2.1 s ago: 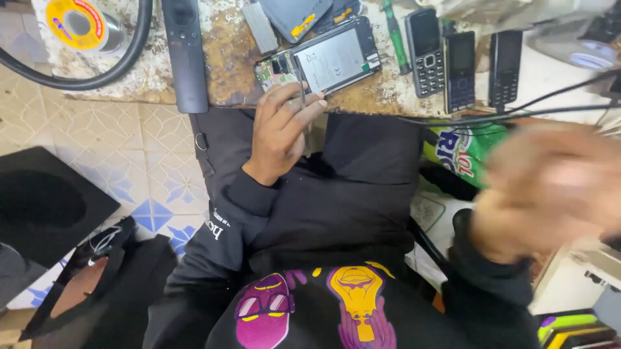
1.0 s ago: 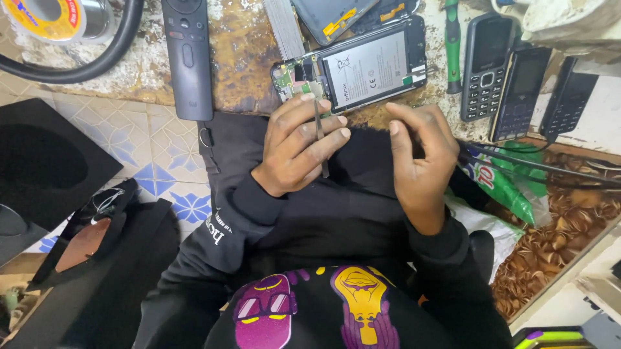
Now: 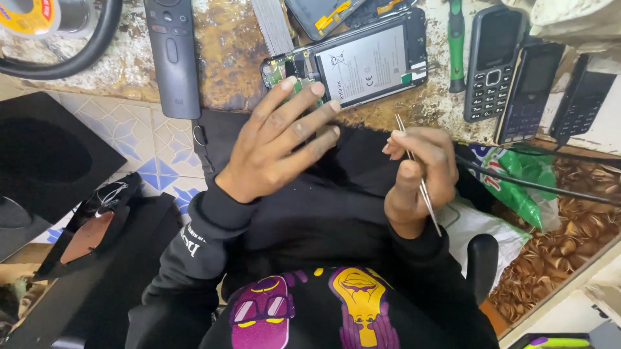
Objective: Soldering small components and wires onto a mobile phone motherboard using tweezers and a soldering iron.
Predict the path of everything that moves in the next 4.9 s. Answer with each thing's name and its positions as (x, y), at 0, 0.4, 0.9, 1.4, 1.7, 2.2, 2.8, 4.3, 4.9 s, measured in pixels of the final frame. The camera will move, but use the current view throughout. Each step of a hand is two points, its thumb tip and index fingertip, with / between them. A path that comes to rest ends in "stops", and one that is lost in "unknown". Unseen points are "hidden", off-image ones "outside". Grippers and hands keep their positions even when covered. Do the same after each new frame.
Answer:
metal tweezers: (419, 176) (392, 165) (382, 161) (374, 160) (377, 161) (401, 186) (416, 182) (383, 167) (384, 164)
left hand: (332, 136)/(338, 129) (338, 127)/(344, 112) (346, 132)/(347, 109) (346, 133)/(344, 111) (346, 132)/(345, 111) (360, 179)/(353, 150) (365, 178)/(368, 169) (330, 124)/(341, 99) (336, 126)/(341, 98)
right hand: (414, 161)/(398, 137) (382, 145)/(378, 125) (373, 141)/(384, 139) (365, 142)/(374, 141) (368, 142)/(377, 143) (387, 180)/(397, 175) (382, 180)/(402, 166) (375, 156)/(375, 149) (376, 153)/(378, 146)

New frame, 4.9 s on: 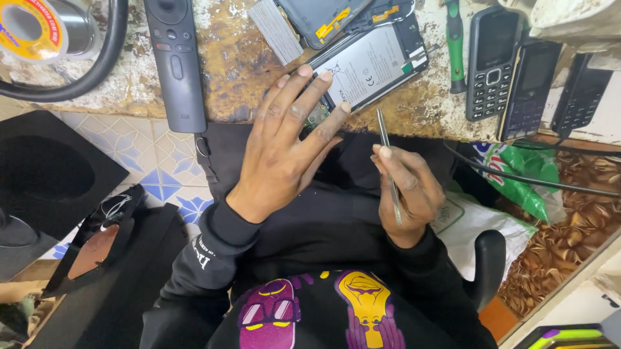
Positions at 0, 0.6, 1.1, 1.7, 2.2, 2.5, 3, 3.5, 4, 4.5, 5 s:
metal tweezers: (389, 168) (392, 164) (398, 161) (399, 149) (402, 145) (406, 144) (409, 142) (409, 142) (408, 142) stops
opened smartphone with exposed battery and motherboard: (350, 74) (349, 75) (349, 74) (350, 75) (348, 75) (346, 75) (345, 79) (343, 80) stops
left hand: (340, 133)/(344, 106) (340, 132)/(345, 106) (345, 138)/(348, 119) (361, 117)/(341, 123) (357, 107)/(340, 114) (355, 105)/(338, 113) (355, 129)/(339, 130) (350, 139)/(351, 120) (345, 136)/(348, 118) (339, 135)/(344, 120) (336, 134)/(344, 119)
right hand: (381, 157)/(382, 151) (384, 156)/(383, 149) (395, 151)/(388, 147) (392, 144)/(387, 138) (392, 134)/(383, 135) (395, 136)/(385, 135) (398, 136)/(388, 136) (397, 140)/(389, 136) (394, 139)/(387, 142) (388, 138)/(382, 143) (392, 137)/(381, 141)

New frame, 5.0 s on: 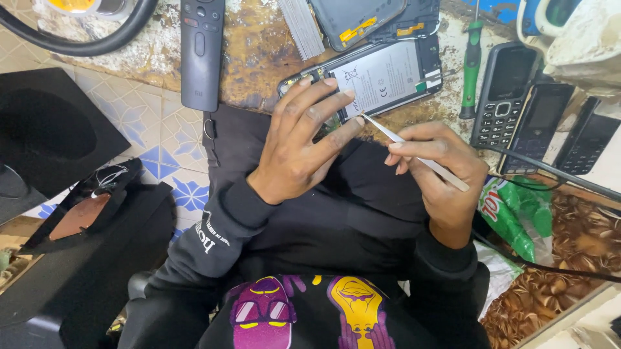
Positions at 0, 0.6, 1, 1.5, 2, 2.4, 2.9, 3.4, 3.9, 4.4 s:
metal tweezers: (415, 151) (417, 150) (417, 148) (412, 137) (424, 133) (463, 150) (422, 128) (409, 133) (396, 132) (421, 139)
right hand: (403, 147)/(392, 148) (403, 146)/(393, 146) (403, 146)/(393, 144) (410, 150)/(400, 134) (428, 151)/(424, 139) (458, 132)/(485, 120) (406, 120)/(397, 107) (397, 142)/(383, 116) (380, 138)/(370, 119) (451, 149)/(399, 114)

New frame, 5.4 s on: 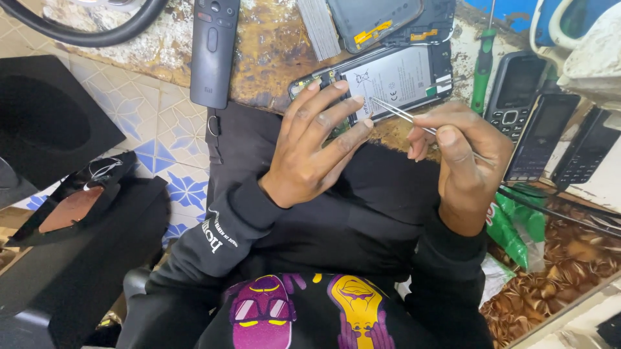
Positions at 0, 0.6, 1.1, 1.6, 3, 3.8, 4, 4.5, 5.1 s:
metal tweezers: (434, 132) (431, 132) (433, 134) (434, 137) (462, 131) (413, 125) (409, 127) stops
right hand: (445, 127)/(416, 121) (435, 125)/(417, 115) (432, 132)/(421, 121) (433, 140)/(420, 128) (464, 131)/(451, 116) (382, 110)/(381, 100) (376, 109)/(376, 100) (375, 111)/(371, 107) (373, 109)/(369, 105)

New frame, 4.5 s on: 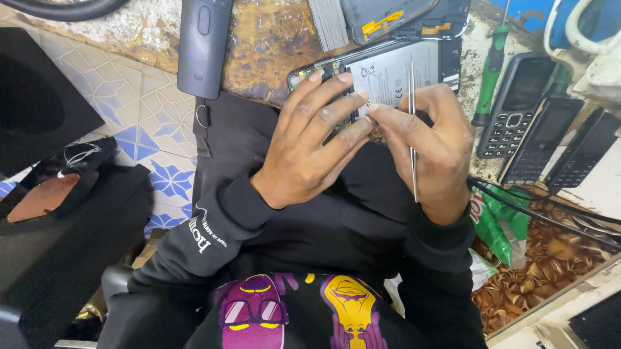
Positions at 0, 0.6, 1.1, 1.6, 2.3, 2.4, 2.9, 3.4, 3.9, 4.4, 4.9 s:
metal tweezers: (413, 131) (413, 131) (415, 128) (443, 153) (435, 153) (434, 152) (442, 147) (442, 146) (442, 148) (445, 142) (445, 141)
right hand: (381, 110)/(377, 106) (379, 108)/(376, 104) (377, 110)/(379, 103) (415, 136)/(422, 118) (407, 135)/(404, 126) (405, 134)/(405, 126) (407, 128)/(407, 124) (410, 129)/(411, 122) (407, 127)/(413, 123) (415, 122)/(417, 117) (410, 124)/(415, 119)

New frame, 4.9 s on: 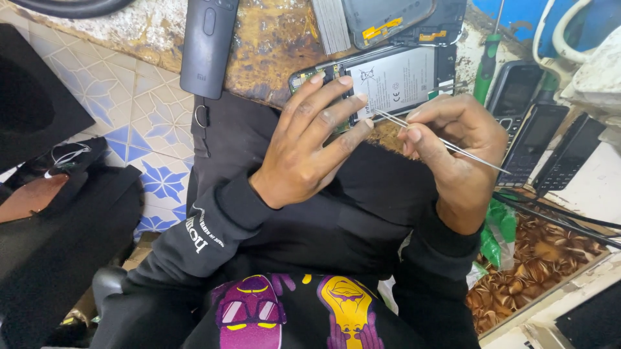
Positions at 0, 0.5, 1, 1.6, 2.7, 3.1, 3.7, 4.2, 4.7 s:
right hand: (409, 124)/(414, 119) (408, 123)/(411, 117) (409, 125)/(412, 121) (412, 126)/(414, 122) (405, 124)/(410, 127) (407, 127)/(410, 126) (411, 136)/(412, 128) stops

